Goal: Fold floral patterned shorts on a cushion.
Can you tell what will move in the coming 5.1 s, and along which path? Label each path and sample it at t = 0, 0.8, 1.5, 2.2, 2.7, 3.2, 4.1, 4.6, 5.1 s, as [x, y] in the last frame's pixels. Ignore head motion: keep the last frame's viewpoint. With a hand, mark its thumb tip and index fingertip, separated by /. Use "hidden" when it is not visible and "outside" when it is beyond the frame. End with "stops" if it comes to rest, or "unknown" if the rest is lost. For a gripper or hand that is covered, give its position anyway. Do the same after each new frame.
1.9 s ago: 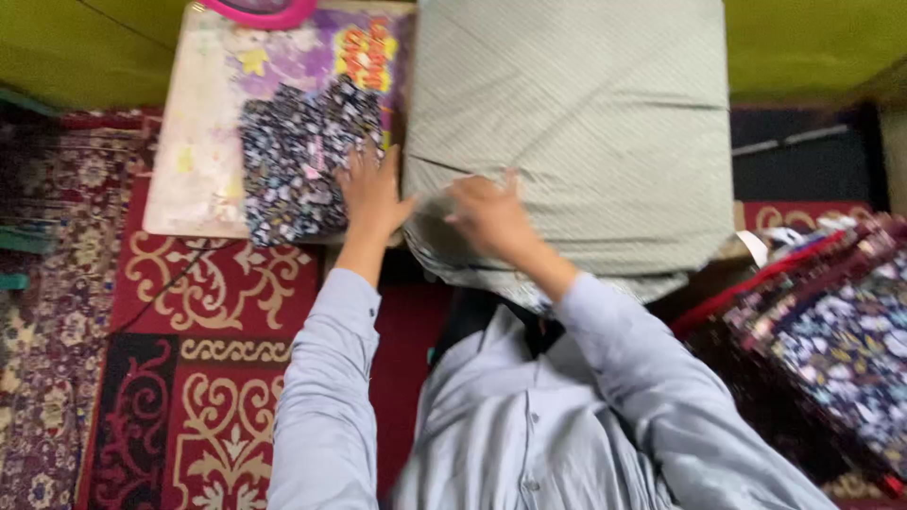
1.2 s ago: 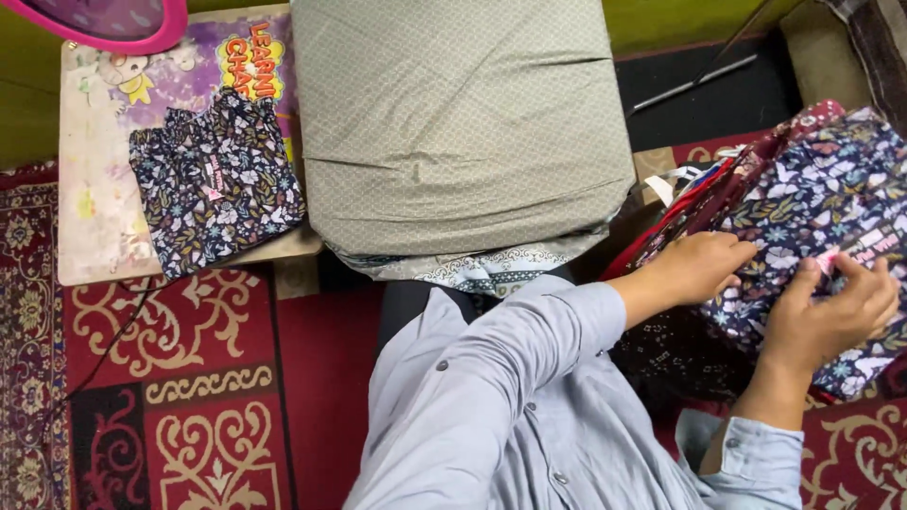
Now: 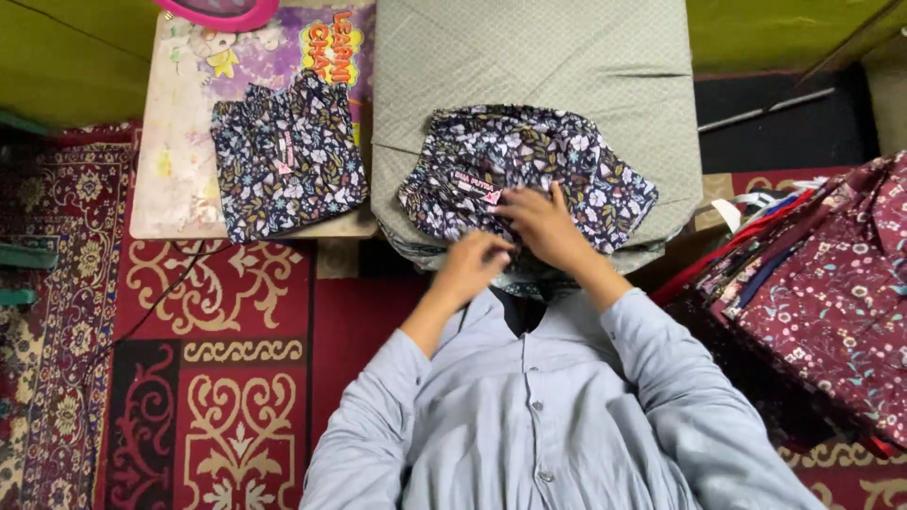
dark navy floral shorts: [524, 173] [530, 185] [499, 194] [493, 178] [520, 82] [518, 138] [527, 155] [529, 150] [516, 154]
left hand: [503, 262]/[504, 250] [437, 194]/[410, 182] [368, 183]/[370, 178] [382, 134]/[378, 135] [393, 138]/[390, 140] [414, 210]/[399, 208] [502, 213]/[474, 161] [512, 225]/[489, 167] [510, 236]/[508, 227]
right hand: [516, 224]/[498, 209] [579, 247]/[598, 203] [606, 205]/[614, 199] [613, 139]/[612, 134] [679, 100]/[684, 99] [654, 204]/[657, 199] [606, 184]/[644, 148] [590, 151]/[604, 118] [605, 151]/[606, 140]

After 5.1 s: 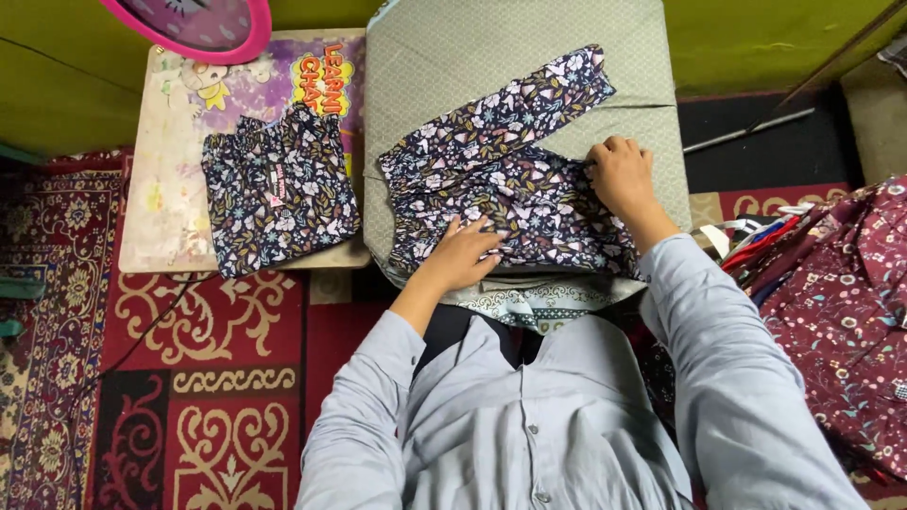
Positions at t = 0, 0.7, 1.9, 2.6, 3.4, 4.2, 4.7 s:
dark navy floral shorts: [503, 177] [505, 239] [514, 229] [507, 210] [514, 218] [505, 222] [498, 241]
left hand: [498, 259]/[496, 249] [433, 189]/[424, 162] [394, 167]/[382, 152] [455, 217]/[431, 173] [501, 207]/[473, 154] [431, 173]/[419, 122] [390, 167]/[398, 157]
right hand: [593, 171]/[593, 160] [631, 161]/[645, 156] [730, 90]/[752, 74] [626, 182]/[627, 167] [573, 147]/[602, 106] [585, 119]/[582, 115] [593, 219]/[586, 199]

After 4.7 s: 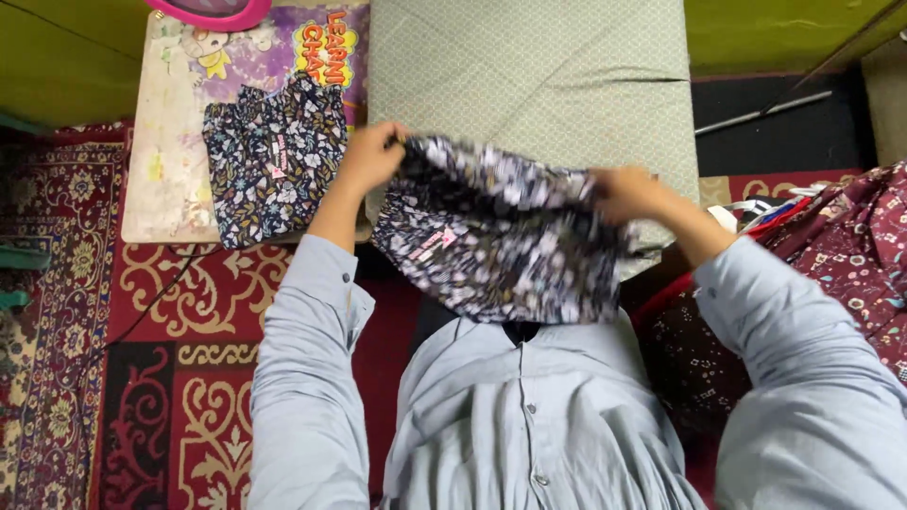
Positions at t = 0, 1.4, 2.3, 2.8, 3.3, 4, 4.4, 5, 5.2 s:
dark navy floral shorts: [503, 229] [534, 138] [527, 139] [514, 155] [512, 209] [509, 208] [511, 208] [506, 262] [505, 262]
left hand: [395, 154]/[403, 143] [511, 223]/[495, 173] [498, 256]/[501, 212] [451, 231]/[457, 219] [494, 193]/[486, 151] [480, 201]/[448, 154] [481, 199]/[446, 153] [412, 221]/[415, 203] [406, 214]/[412, 199]
right hand: [599, 208]/[593, 187] [507, 235]/[514, 187] [614, 150]/[635, 115] [645, 211]/[640, 210] [513, 200]/[523, 156] [477, 212]/[477, 156] [573, 103]/[563, 75] [568, 292]/[584, 262] [580, 282]/[577, 260]

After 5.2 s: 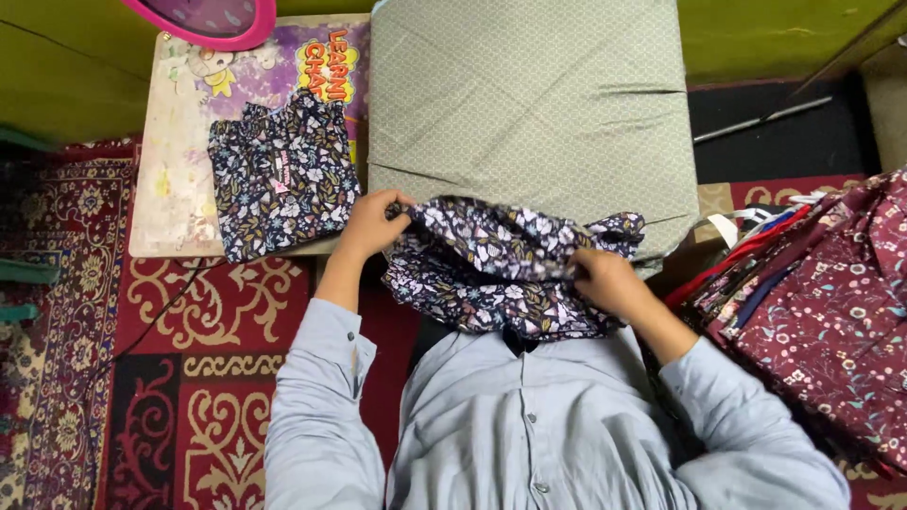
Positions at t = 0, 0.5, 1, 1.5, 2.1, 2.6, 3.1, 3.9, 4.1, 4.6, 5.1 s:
dark navy floral shorts: [503, 266] [565, 49] [537, 130] [542, 144] [539, 144] [536, 143] [518, 211] [508, 215] stops
left hand: [404, 220]/[410, 205] [405, 93]/[401, 73] [441, 229]/[447, 221] [511, 224]/[498, 178] [512, 229]/[491, 180] [523, 255]/[530, 227] [452, 268]/[455, 271] [467, 193]/[449, 155] stops
right hand: [579, 285]/[576, 263] [712, 83]/[711, 50] [673, 218]/[675, 214] [510, 231]/[527, 188] [521, 229]/[540, 174] [621, 143]/[618, 115] [615, 268]/[610, 260] [587, 152]/[594, 114] [565, 169]/[572, 114] [639, 156]/[673, 127] [630, 139]/[651, 118]

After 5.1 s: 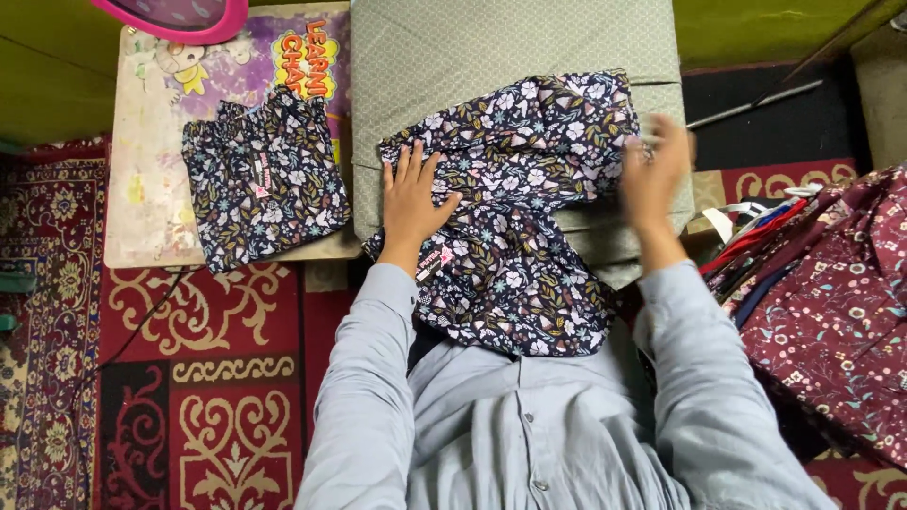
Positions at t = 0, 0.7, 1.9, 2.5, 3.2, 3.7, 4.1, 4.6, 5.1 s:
dark navy floral shorts: [499, 210] [504, 211] [503, 254] [558, 83] [525, 146] [520, 144] [521, 147] [514, 137] [506, 201]
left hand: [458, 193]/[436, 154] [460, 196]/[439, 155] [405, 164]/[407, 152] [418, 153]/[427, 145] [468, 236]/[465, 201] [502, 230]/[476, 180] [496, 235]/[477, 185] [489, 243]/[491, 235] [465, 220]/[463, 211]
right hand: [623, 136]/[644, 115] [541, 138]/[577, 98] [554, 251]/[555, 230] [695, 152]/[699, 137] [600, 227]/[621, 187] [589, 202]/[623, 155] [510, 241]/[512, 176] [608, 145]/[609, 135] [623, 146]/[639, 131]

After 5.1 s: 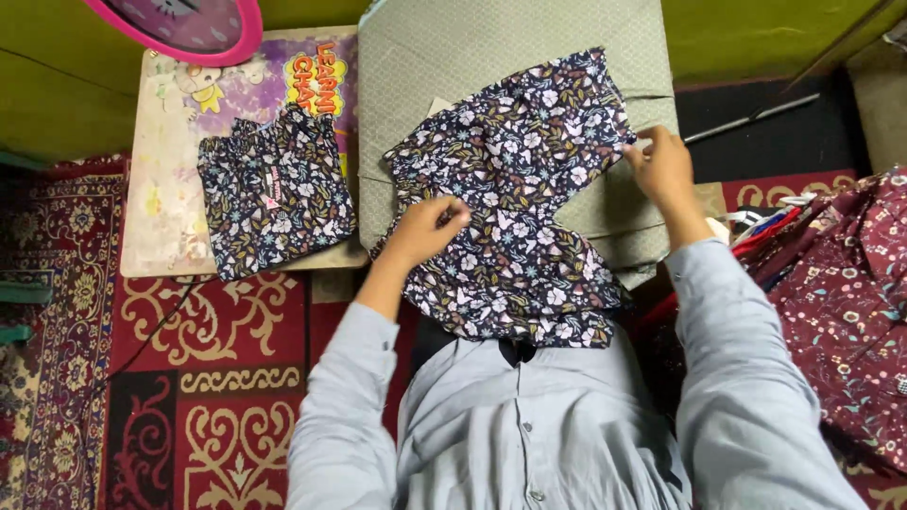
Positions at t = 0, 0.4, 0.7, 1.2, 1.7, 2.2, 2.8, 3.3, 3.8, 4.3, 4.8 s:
dark navy floral shorts: [507, 205] [511, 217] [520, 229] [524, 222] [521, 221] [517, 223] [506, 245] [557, 108] [535, 163] [532, 178] [533, 176]
left hand: [467, 223]/[464, 214] [470, 218]/[445, 170] [475, 247]/[457, 207] [497, 213]/[477, 163] [497, 213]/[477, 162] [440, 178]/[421, 132] [402, 193]/[402, 179] [419, 180]/[432, 166] [433, 257]/[438, 248] [443, 214]/[458, 199] [446, 199]/[444, 193]
right hand: [623, 151]/[638, 137] [636, 187]/[641, 170] [649, 229]/[658, 213] [510, 211]/[519, 162] [509, 197]/[520, 147] [617, 128]/[620, 124] [612, 234]/[602, 212] [680, 147]/[690, 121] [676, 251]/[678, 238] [642, 241]/[647, 229] [641, 232]/[647, 225]

